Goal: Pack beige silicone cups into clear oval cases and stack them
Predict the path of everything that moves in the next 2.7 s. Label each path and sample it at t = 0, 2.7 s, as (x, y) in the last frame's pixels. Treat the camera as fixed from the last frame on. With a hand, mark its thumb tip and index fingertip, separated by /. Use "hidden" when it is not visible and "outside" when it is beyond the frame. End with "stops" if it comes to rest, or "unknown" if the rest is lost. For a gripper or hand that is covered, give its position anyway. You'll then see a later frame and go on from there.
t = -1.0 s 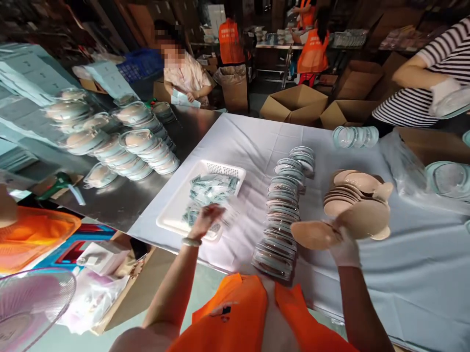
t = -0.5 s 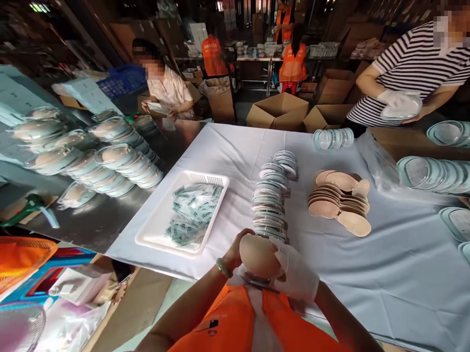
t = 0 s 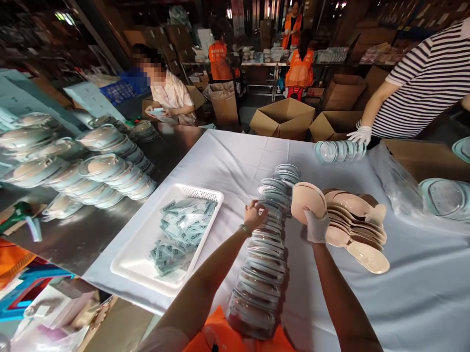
bunch of beige silicone cups: (308, 200) (251, 276)
left hand: (265, 208)/(264, 207) (255, 272)/(255, 255)
right hand: (304, 209)/(312, 206) (270, 293)/(264, 263)

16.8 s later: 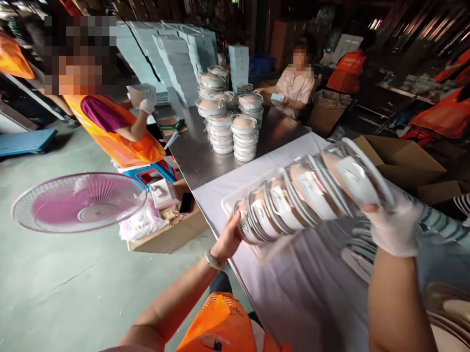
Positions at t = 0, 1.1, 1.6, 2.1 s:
stack of filled clear oval cases: (312, 193) (225, 118) (231, 116) (261, 138)
filled clear oval case: outside outside outside (380, 288)
left hand: (243, 209)/(249, 200) (232, 142)/(217, 140) (236, 141)/(220, 131) (305, 206)/(308, 199)

